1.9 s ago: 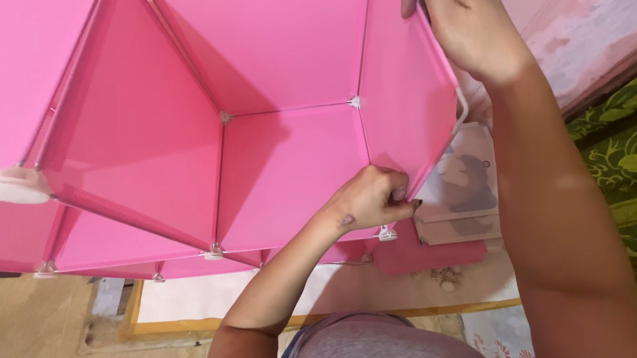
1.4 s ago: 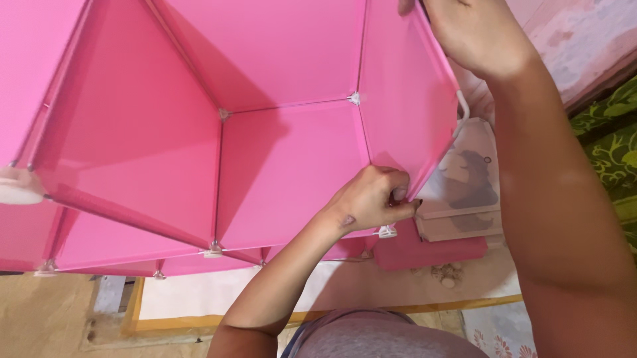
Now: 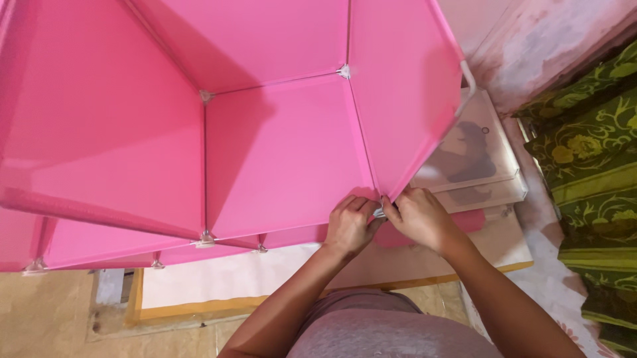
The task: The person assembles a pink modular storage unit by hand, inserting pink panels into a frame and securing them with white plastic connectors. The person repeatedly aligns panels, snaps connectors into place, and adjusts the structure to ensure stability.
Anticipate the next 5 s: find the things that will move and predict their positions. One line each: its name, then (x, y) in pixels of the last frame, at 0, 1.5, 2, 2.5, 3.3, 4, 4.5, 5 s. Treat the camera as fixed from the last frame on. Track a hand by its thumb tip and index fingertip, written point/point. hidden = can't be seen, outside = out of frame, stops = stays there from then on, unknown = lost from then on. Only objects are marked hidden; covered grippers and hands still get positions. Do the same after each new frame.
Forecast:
pink plastic side panel: (400, 85) (397, 75) (388, 65) (383, 69) (365, 87) stops
white round plastic connector: hidden hidden hidden hidden hidden hidden (457, 227) (480, 82)
white round plastic connector: hidden hidden hidden hidden hidden hidden (450, 229) (408, 188)
left hand: (380, 220)/(377, 208) (374, 217)/(371, 210) (374, 215)/(370, 208) (369, 212)/(367, 201) (372, 206)/(367, 212) (432, 269)/(421, 270) (465, 225)/(463, 208) (432, 168)/(433, 150)
right hand: (385, 200)/(393, 201) (376, 198)/(389, 205) (376, 194)/(388, 200) (373, 202)/(380, 203) (431, 240)/(434, 232) (421, 264)/(421, 258) (452, 233)/(447, 223) (499, 96)/(474, 63)

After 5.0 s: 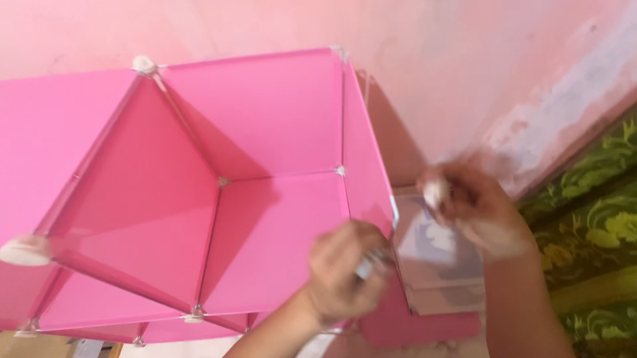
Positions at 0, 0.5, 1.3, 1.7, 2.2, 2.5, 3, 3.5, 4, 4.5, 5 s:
white round plastic connector: (436, 193) (360, 68) (334, 45) (332, 48) (337, 49) (338, 50) stops
left hand: (386, 252)/(386, 240) (306, 100)/(311, 95) (307, 56)/(312, 59) (309, 56)/(312, 60) stops
right hand: (449, 205)/(432, 180) (370, 58)/(353, 57) (338, 36)/(326, 37) (335, 37)/(327, 43) (342, 40)/(335, 47) (345, 39)/(335, 47) (344, 44)/(334, 50) (341, 45)/(334, 52) (344, 44)/(334, 52) (347, 42)/(335, 49) (340, 47)/(334, 52)

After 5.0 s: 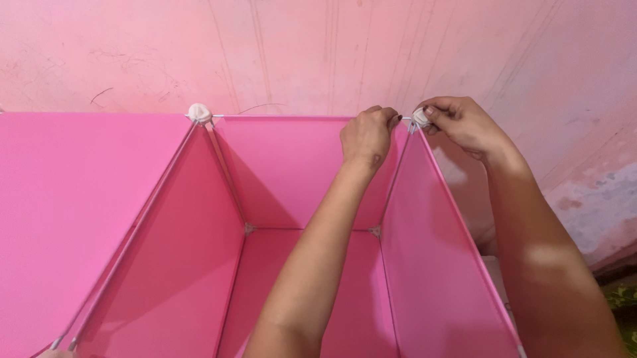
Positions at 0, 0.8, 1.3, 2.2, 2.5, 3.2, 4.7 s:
pink plastic side panel: (438, 266) (438, 266) (435, 275) (437, 276) (438, 277) (439, 270) (450, 280)
left hand: (397, 117)/(395, 118) (398, 117)/(398, 117) (416, 107)/(410, 103) (417, 110)/(411, 114) (417, 109)/(411, 114) (417, 111)/(413, 114) (426, 175)/(434, 156)
right hand: (426, 111)/(415, 114) (417, 110)/(410, 112) (441, 148)/(422, 168) (446, 159)/(436, 190) (445, 159)/(436, 189) (451, 160)/(433, 192) (483, 225)/(452, 223)

